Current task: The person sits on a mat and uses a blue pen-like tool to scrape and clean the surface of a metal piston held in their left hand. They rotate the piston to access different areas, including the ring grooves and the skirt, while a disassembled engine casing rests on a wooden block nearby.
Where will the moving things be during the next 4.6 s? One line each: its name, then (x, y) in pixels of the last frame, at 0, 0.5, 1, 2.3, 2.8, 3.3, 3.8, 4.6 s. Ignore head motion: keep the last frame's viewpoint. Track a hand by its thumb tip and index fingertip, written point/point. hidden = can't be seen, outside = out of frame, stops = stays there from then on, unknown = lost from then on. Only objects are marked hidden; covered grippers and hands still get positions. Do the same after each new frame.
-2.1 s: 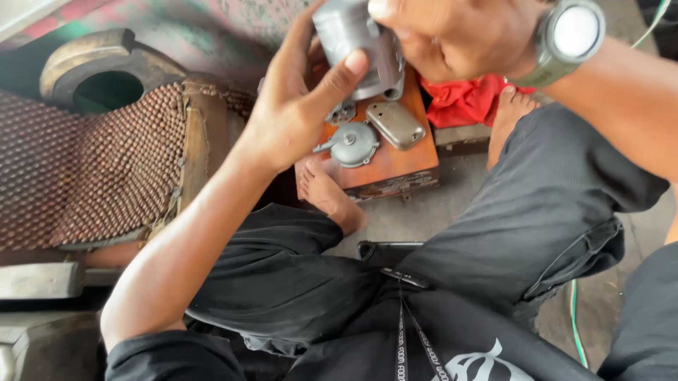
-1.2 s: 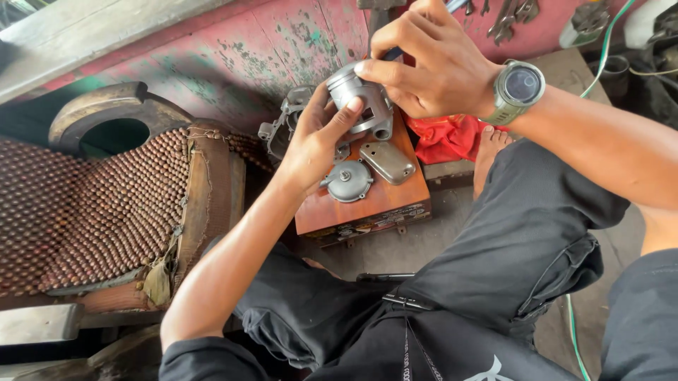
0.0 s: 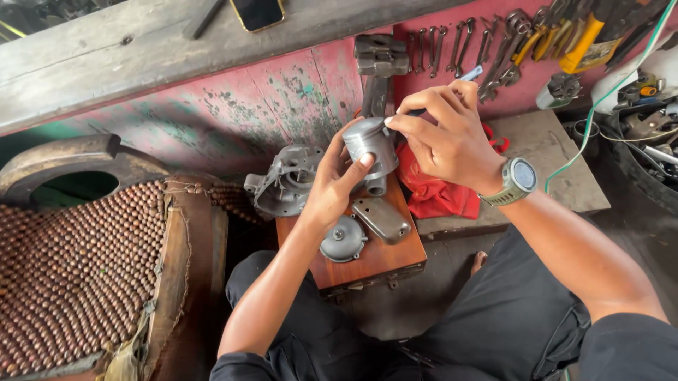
silver metal piston: (371, 148) (369, 147) (366, 145) (368, 142) stops
blue pen-like tool: (436, 99) (419, 93) (417, 90) (412, 88) (412, 88) (408, 88) stops
left hand: (368, 157)/(360, 118) (364, 152)/(357, 121) (362, 151)/(354, 118) (363, 151)/(357, 115) (369, 149)/(362, 113) (364, 144)/(359, 108) stops
right hand: (405, 119)/(391, 125) (394, 115)/(383, 120) (395, 111)/(380, 115) (391, 113)/(376, 118) (390, 113)/(375, 116) (388, 112)/(375, 114) (393, 107)/(378, 112) (392, 116)/(373, 120)

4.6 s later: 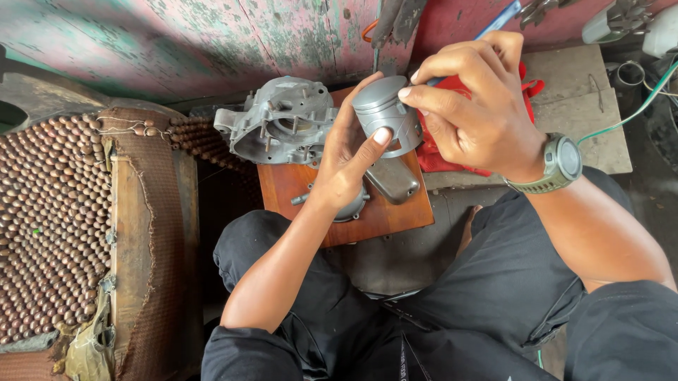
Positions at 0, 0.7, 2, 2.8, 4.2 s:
blue pen-like tool: (462, 56) (457, 57) (455, 59) (445, 65) (467, 71)
left hand: (385, 134)/(379, 79) (386, 133)/(382, 80) (390, 135)/(385, 83) (389, 134)/(384, 82) (395, 131)/(389, 94)
right hand: (431, 88)/(405, 95) (435, 80)/(410, 89) (432, 78)/(409, 92) (433, 78)/(414, 84) (429, 86)/(418, 78)

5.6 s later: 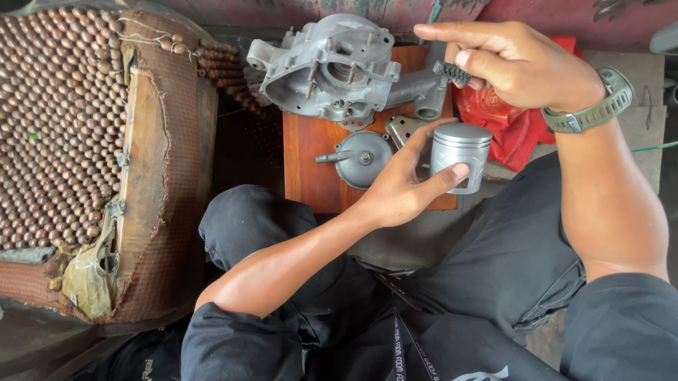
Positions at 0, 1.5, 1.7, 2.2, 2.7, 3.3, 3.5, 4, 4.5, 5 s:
silver metal piston: (460, 158) (430, 168) (436, 155) (489, 178) (497, 174) (487, 169) (494, 154) (488, 132) (477, 133) (481, 124)
blue pen-like tool: (458, 74) (435, 98) (459, 109) (533, 131) (600, 150) (590, 146) (598, 136) (623, 129) (632, 126) (594, 108)
left hand: (461, 168)/(455, 125) (430, 179)/(426, 132) (435, 162)/(434, 126) (488, 186)/(485, 154) (489, 165)/(490, 139) (369, 24)/(346, 5) (375, 34)/outside (471, 143)/(460, 109) (453, 133)/(467, 124) (473, 129)/(483, 109)
right hand: (462, 57)/(420, 29) (434, 81)/(398, 67) (467, 124)/(424, 93) (503, 225)/(484, 140) (498, 213)/(490, 154) (492, 201)/(487, 144) (491, 183)/(495, 127) (490, 167)/(504, 99) (503, 155)/(514, 90) (547, 109)/(542, 83)

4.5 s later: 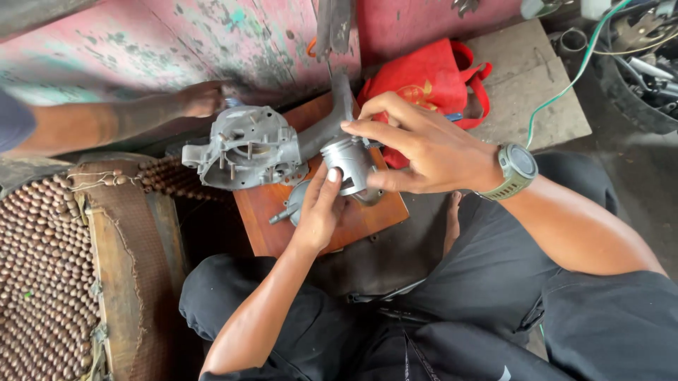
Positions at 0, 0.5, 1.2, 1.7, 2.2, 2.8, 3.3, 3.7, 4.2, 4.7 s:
silver metal piston: (350, 164) (351, 155) (342, 154) (339, 152) stops
blue pen-like tool: (445, 119) (414, 115) (395, 109) (390, 101) (388, 98) (388, 96) (387, 97) (385, 105) stops
left hand: (335, 169)/(353, 155) (336, 165)/(356, 140) (335, 164)/(346, 134) (330, 160)/(343, 131) stops
right hand: (367, 176)/(346, 126) (383, 128)/(365, 113) (370, 135)/(357, 131) (363, 134)/(351, 129) (362, 133)/(351, 129) (363, 128)/(350, 124) (362, 130)/(349, 125) (362, 136)/(344, 142) (359, 140)/(345, 148) (361, 143)/(343, 153)

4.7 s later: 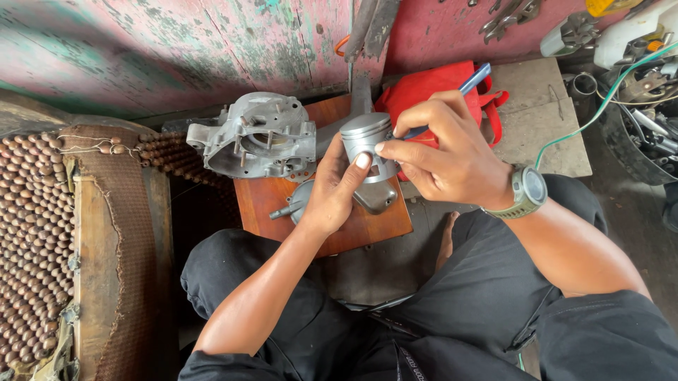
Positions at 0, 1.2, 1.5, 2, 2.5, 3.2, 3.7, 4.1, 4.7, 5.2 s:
blue pen-like tool: (441, 111) (439, 109) (442, 111) (441, 104) (447, 96) (447, 95) (443, 111) (432, 100) (435, 95) (451, 107)
right hand: (402, 145)/(384, 152) (401, 145)/(383, 146) (401, 148)/(383, 150) (404, 138)/(386, 134) (411, 121)/(398, 122) (413, 120)/(397, 120) (398, 153)/(375, 154) (411, 118)/(396, 119) (413, 117)/(399, 116) (406, 145)/(384, 144)

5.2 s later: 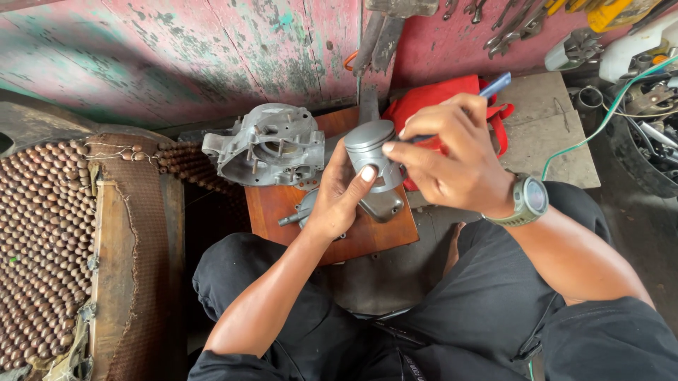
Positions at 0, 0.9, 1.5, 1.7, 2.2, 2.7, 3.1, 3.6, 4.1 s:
blue pen-like tool: (451, 115) (434, 107) (436, 104) (445, 111) (437, 105) (455, 116) (443, 107) (434, 105) (452, 123)
right hand: (409, 151)/(388, 150) (414, 134)/(398, 129) (415, 130)/(398, 126) (406, 152)/(387, 149) (414, 132)/(397, 128) (404, 152)/(383, 147) (412, 142)/(392, 140) (414, 130)/(398, 128) (394, 164)/(375, 163)

